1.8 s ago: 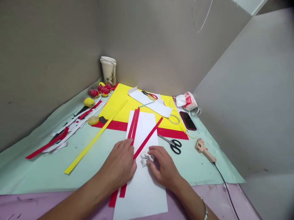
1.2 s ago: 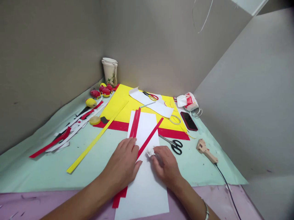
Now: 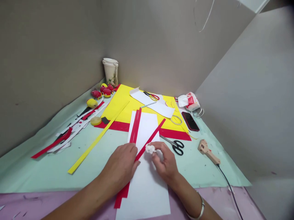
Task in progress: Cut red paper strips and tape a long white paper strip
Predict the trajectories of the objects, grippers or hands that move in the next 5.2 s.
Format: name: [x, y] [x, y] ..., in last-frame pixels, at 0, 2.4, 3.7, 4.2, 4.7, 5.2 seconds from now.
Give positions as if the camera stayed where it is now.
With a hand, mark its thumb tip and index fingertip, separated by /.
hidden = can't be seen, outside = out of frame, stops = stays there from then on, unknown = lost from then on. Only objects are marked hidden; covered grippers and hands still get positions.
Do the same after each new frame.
red paper strip with white back: [140, 154] [150, 148] [139, 152] [137, 148] [137, 148] [140, 151]
crumpled white tissue: [150, 149] [166, 141] [165, 143] [163, 144] [163, 144] [153, 150]
left hand: [136, 159]/[136, 159] [152, 147]/[155, 145] [133, 151]/[131, 159] [133, 152]/[130, 157] [134, 152]/[132, 155] [137, 158]/[135, 157]
right hand: [153, 155]/[148, 151] [162, 144]/[160, 141] [162, 143]/[161, 142] [161, 144]/[160, 142] [160, 145]/[158, 142] [152, 155]/[145, 149]

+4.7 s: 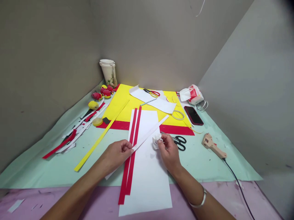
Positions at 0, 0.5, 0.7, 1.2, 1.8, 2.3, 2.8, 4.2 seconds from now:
red paper strip with white back: [137, 145] [140, 149] [139, 149] [137, 143] [139, 144] [138, 144] [140, 144] [143, 146]
crumpled white tissue: [157, 142] [144, 148] [137, 154] [149, 146] [150, 161] [149, 159] [152, 153] [152, 153]
left hand: [134, 150]/[132, 152] [137, 155]/[135, 154] [137, 156]/[135, 153] [134, 147]/[132, 146] [137, 154]/[136, 150] [137, 154]/[135, 150] [137, 152]/[136, 150] [141, 150]/[140, 156]
right hand: [160, 141]/[158, 138] [151, 152]/[143, 147] [147, 155]/[137, 153] [155, 151]/[150, 147] [155, 163]/[153, 162] [155, 159]/[153, 159] [158, 148]/[157, 144] [143, 136]/[145, 132]

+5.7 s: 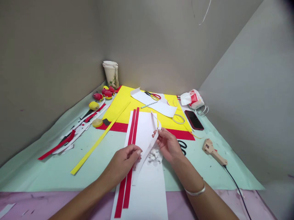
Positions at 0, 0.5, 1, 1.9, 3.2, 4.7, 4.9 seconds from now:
red paper strip with white back: [149, 149] [150, 148] [148, 148] [148, 151] [136, 144] stops
crumpled white tissue: [154, 156] [154, 156] [154, 156] [154, 156] [148, 158] [155, 171] [155, 170]
long white paper sheet: [142, 161] [142, 161] [142, 161] [142, 161] [142, 161] [148, 169] [148, 168]
left hand: [141, 151]/[142, 156] [146, 163]/[146, 159] [144, 150]/[149, 157] [148, 162]/[148, 164] [136, 145]/[136, 154] stops
right hand: [158, 130]/[159, 130] [156, 132]/[156, 132] [157, 132]/[158, 129] [163, 126]/[156, 126] [151, 156]/[147, 157] [159, 172]/[153, 170] [159, 171]/[152, 168]

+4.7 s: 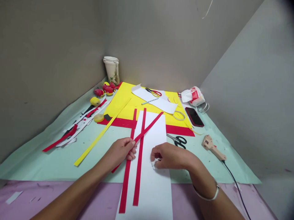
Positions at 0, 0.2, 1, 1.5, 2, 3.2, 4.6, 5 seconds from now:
red paper strip with white back: [138, 138] [138, 138] [140, 140] [139, 140] [129, 132] [132, 140] [136, 144] [139, 145]
shorter red paper strip: [141, 151] [141, 151] [141, 151] [141, 151] [141, 151] [133, 151] [138, 153] [137, 152]
crumpled white tissue: [154, 164] [154, 162] [167, 154] [171, 150] [172, 144] stops
long white paper sheet: [148, 162] [148, 161] [143, 158] stops
left hand: [138, 142]/[135, 149] [137, 141]/[136, 148] [141, 143]/[140, 149] [140, 142]/[139, 148] [131, 133]/[132, 136] [132, 135]/[130, 142] [139, 144]/[135, 152] [139, 147]/[140, 151]
right hand: [158, 165]/[152, 163] [158, 164]/[152, 161] [170, 157]/[164, 156] [173, 151]/[168, 150] [145, 149]/[143, 143] [142, 139]/[140, 139] [139, 140]/[139, 148] [150, 133]/[144, 131]

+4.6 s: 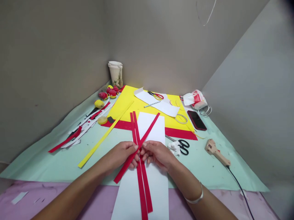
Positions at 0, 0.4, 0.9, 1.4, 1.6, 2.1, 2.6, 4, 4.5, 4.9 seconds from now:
red paper strip with white back: [139, 146] [142, 147] [144, 143] [142, 149] [142, 150] [142, 152] [142, 151] [168, 121] [169, 135] [156, 148]
long red paper strip: [137, 159] [137, 159] [137, 159] [137, 159] [137, 159] [137, 159] [137, 159] [136, 157] [130, 145] [129, 145]
shorter red paper strip: [142, 156] [140, 154] [140, 154] [140, 154] [140, 154] [140, 154] [140, 154] [140, 152] [133, 140] [132, 137]
long yellow paper strip: [108, 132] [108, 132] [108, 132] [108, 132] [108, 132] [108, 132] [108, 132] [108, 132] [106, 130] [108, 123]
left hand: [142, 146]/[138, 154] [142, 149]/[143, 154] [142, 147]/[146, 154] [143, 146]/[144, 154] [144, 147]/[142, 154] [145, 148]/[140, 154] [143, 144]/[144, 152] [150, 178]/[150, 149] [147, 142]/[146, 139] [150, 116]/[153, 120]
right hand: [142, 143]/[142, 151] [153, 136]/[147, 134] [152, 134]/[150, 139] [150, 135]/[151, 142] [149, 136]/[151, 142] [151, 133]/[148, 140] [151, 134]/[151, 142] [171, 123]/[170, 121] [161, 131]/[161, 125] [156, 141]/[150, 136]

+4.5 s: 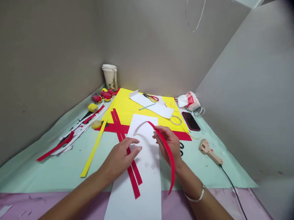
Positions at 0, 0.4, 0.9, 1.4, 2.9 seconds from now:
red paper strip with white back: [163, 138] [150, 151] [144, 150] [141, 151] [125, 152]
long white paper sheet: [141, 163] [141, 163] [141, 163] [137, 159] [134, 151]
left hand: [142, 146]/[141, 142] [144, 119]/[147, 123] [137, 123]/[138, 125] [135, 121]/[136, 125] [138, 123]/[138, 123]
right hand: [156, 134]/[155, 128] [150, 144]/[145, 139] [160, 149]/[160, 148] [158, 149]/[157, 153] [143, 165]/[142, 136]

